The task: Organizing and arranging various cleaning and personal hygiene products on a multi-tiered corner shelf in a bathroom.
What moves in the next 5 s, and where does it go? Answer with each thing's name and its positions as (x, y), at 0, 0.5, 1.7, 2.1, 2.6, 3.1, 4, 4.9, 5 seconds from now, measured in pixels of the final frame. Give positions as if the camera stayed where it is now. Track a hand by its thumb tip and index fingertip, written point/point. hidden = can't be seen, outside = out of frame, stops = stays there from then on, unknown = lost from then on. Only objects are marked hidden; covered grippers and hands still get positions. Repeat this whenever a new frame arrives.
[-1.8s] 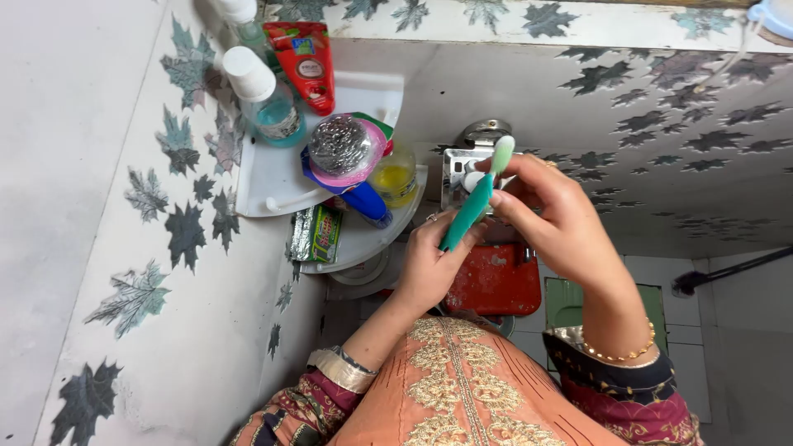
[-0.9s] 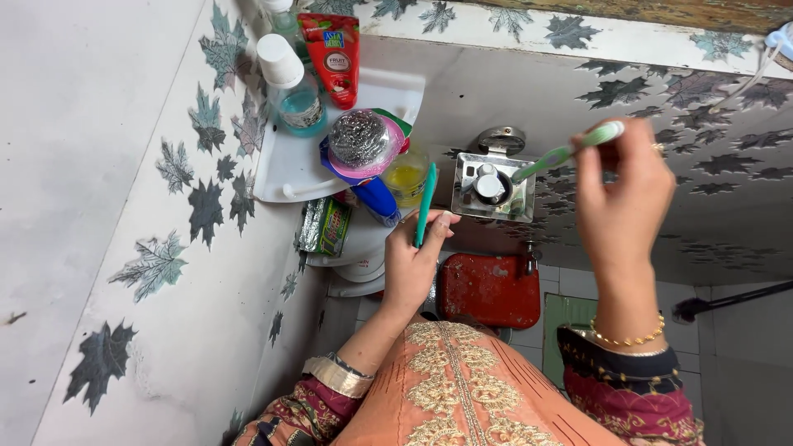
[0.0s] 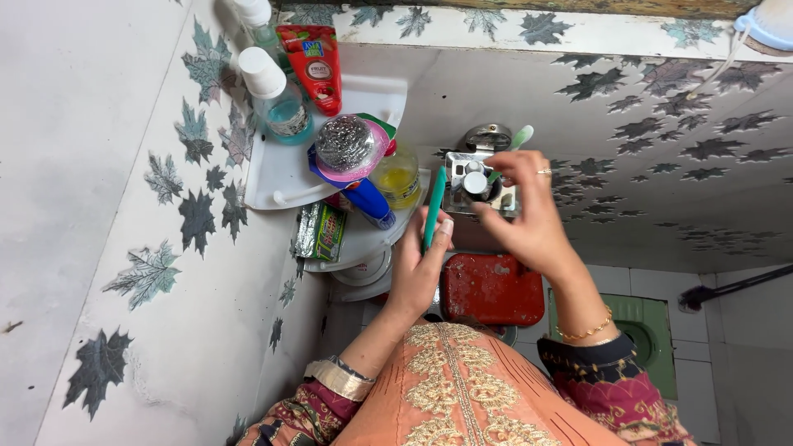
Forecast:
teal comb: (435, 208) (441, 189) (506, 174) (493, 184) (491, 181) (490, 173) (487, 166) stops
white-capped toothpaste tube: (476, 185) (501, 166) (521, 152) stops
light blue foot brush: (768, 25) (768, 25) (768, 25) outside outside (591, 180) (523, 179) stops
left hand: (447, 224)/(448, 224) (429, 221)/(440, 215) (494, 188)/(487, 182) (483, 201)/(476, 195) (483, 199)/(475, 195) (475, 190)/(476, 182) (477, 190)/(468, 174) (479, 201)/(478, 194) (479, 203)/(479, 194)
right hand: (485, 202)/(497, 161) (504, 161)/(506, 140) (587, 162)/(605, 138) (779, 112)/outside (767, 131)/outside (566, 203)/(577, 170) (518, 198)/(533, 171) (519, 194)/(541, 174) (520, 194)/(541, 176)

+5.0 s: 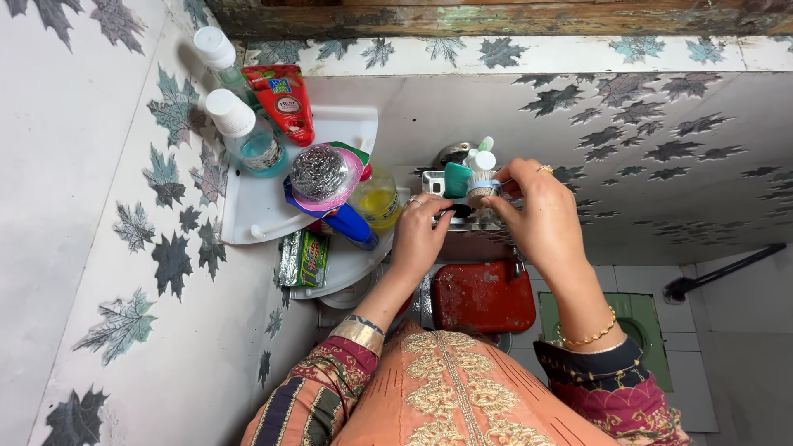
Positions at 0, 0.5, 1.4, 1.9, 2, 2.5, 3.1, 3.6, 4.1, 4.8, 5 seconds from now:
steel scrubber in pink pack: (322, 175) (322, 175) (322, 175) (322, 175) (322, 175) (322, 175) (322, 175) (322, 175) (316, 177) (376, 299) (359, 297)
left hand: (450, 212)/(450, 204) (419, 218)/(414, 210) (387, 230)/(397, 222) (381, 246)/(390, 243) (380, 248)/(389, 245) (373, 257)/(376, 257) (335, 267)/(338, 268) (314, 275)/(322, 274) (313, 281)/(318, 280) (305, 289)/(313, 287) (313, 297)/(319, 295)
right hand: (485, 201)/(503, 182) (503, 205)/(521, 176) (514, 211)/(515, 200) (539, 182)/(536, 202) (532, 186)/(532, 206) (516, 185)/(516, 203) (415, 254)/(415, 253) (362, 193)/(369, 161) (337, 192)/(342, 213) (392, 278)/(400, 294) (377, 283)/(391, 296)

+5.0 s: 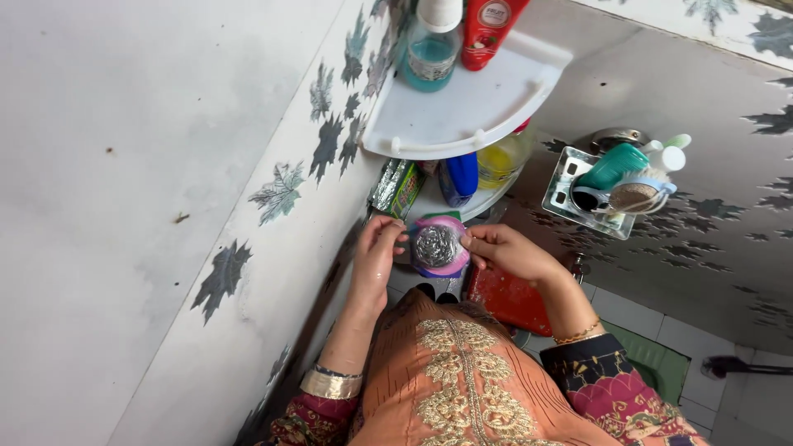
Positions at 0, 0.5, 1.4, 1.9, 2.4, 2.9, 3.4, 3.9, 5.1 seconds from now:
steel scrubber in pink pack: (436, 245) (428, 218) (423, 173) stops
red face wash tube: (491, 20) (491, 20) (491, 20) outside outside outside outside stops
left hand: (398, 226)/(401, 226) (410, 229)/(410, 215) (417, 202)/(411, 189) (461, 72)/(398, 2) (462, 45)/(401, 3) (461, 44)/(404, 4) (458, 49)/(403, 7) (455, 57)/(408, 12) (458, 51)/(410, 15)
right hand: (462, 241)/(469, 259) (440, 238)/(438, 221) (446, 208)/(443, 195) (483, 18)/outside outside outside outside outside outside

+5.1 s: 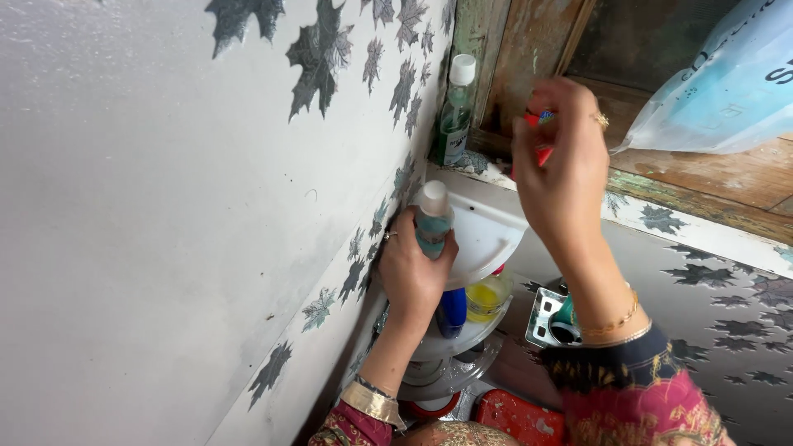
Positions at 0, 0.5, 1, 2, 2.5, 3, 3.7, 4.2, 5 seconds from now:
red face wash tube: (538, 139) (549, 131) (554, 136) (533, 131) (522, 147) (514, 165) stops
wide blue mouthwash bottle: (432, 225) (487, 151) (489, 138) (484, 151) stops
clear red-capped bottle of yellow liquid: (486, 296) (486, 296) (486, 296) (486, 296) (486, 296) (486, 296) (491, 318) (478, 365) (414, 361)
blue toilet cleaner bottle: (451, 310) (451, 310) (451, 310) (451, 310) (451, 310) (451, 310) (451, 310) (451, 310) (468, 319)
left hand: (448, 232)/(414, 209) (511, 167)/(468, 131) (513, 161)/(482, 138) (504, 233)/(492, 196) (491, 244)/(468, 207) (431, 328)/(421, 309) (452, 356)/(446, 336) (496, 416)/(466, 336) (438, 396)/(390, 338)
right hand: (520, 130)/(535, 90) (529, 175)/(574, 151) (543, 165)/(559, 156) (502, 172)/(544, 155) (506, 183)/(535, 162) (505, 292)/(518, 279) (506, 307)/(522, 287) (500, 356)/(506, 332) (467, 334)/(490, 325)

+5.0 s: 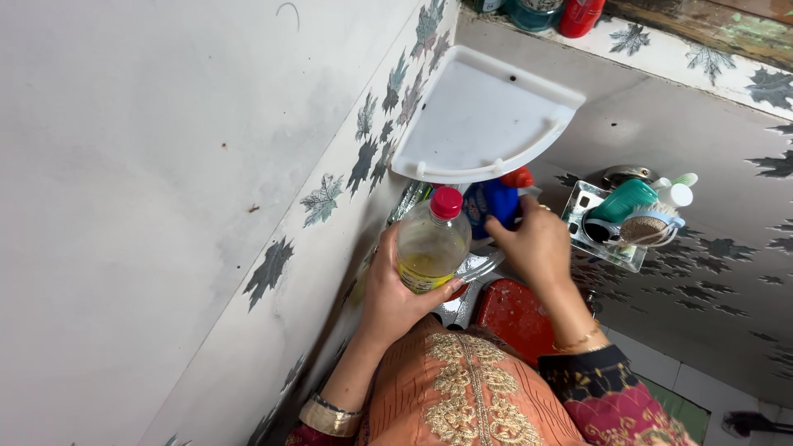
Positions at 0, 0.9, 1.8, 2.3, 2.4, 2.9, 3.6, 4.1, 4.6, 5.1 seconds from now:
clear red-capped bottle of yellow liquid: (432, 245) (428, 232) (506, 11) (536, 0) (559, 19) (541, 251) (514, 180) (510, 200) stops
blue toilet cleaner bottle: (493, 206) (633, 183) outside (662, 10) (707, 25) (653, 213) (607, 225) (521, 244) (483, 209) (475, 206)
left hand: (458, 280)/(409, 220) (456, 267)/(420, 214) (537, 108)/outside (555, 89)/outside (571, 118)/(500, 3) (523, 291)/(520, 214) (524, 203)/(487, 164) (453, 252)/(441, 229) (421, 254)/(386, 230) (435, 229)/(399, 212)
right hand: (490, 222)/(515, 214) (633, 221)/(643, 212) (598, 40)/outside (661, 59)/(705, 13) (691, 83)/(752, 44) (656, 236)/(692, 224) (608, 250)/(634, 229) (536, 272)/(547, 240) (485, 224)/(507, 203) (475, 224)/(500, 206)

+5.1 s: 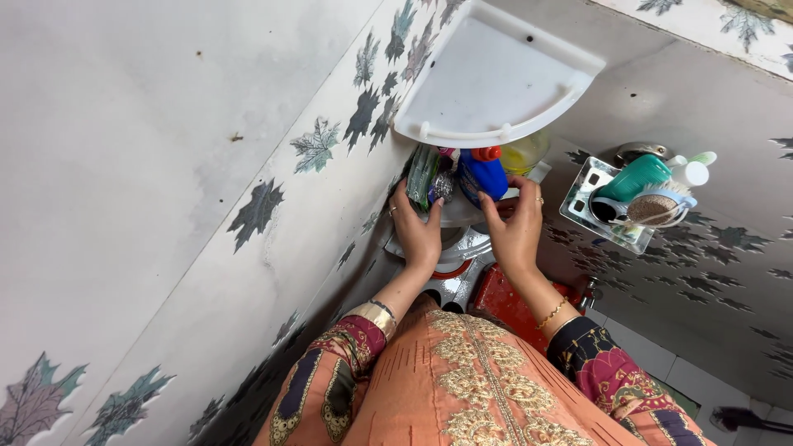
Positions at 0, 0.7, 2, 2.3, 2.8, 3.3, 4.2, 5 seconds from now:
steel scrubber in pink pack: (441, 187) (446, 206) (484, 56) (477, 57) (473, 64) (471, 72) stops
blue toilet cleaner bottle: (483, 175) (481, 179) (481, 179) (481, 179) (481, 179) (481, 179) (449, 183) (425, 182)
green scouring pad packs: (423, 175) (426, 187) (457, 30) (447, 31) (440, 43) stops
left hand: (440, 200)/(405, 180) (419, 218)/(405, 192) (470, 78)/(431, 38) (467, 96)/(408, 57) (455, 145)/(426, 111) (437, 198)/(435, 190) (427, 216)/(411, 188) (431, 210)/(399, 177)
right hand: (482, 195)/(509, 178) (454, 253)/(478, 214) (470, 106)/(513, 21) (464, 96)/(499, 19) (454, 117)/(499, 15) (498, 191)/(556, 125) (455, 208)/(473, 185) (427, 211)/(446, 171)

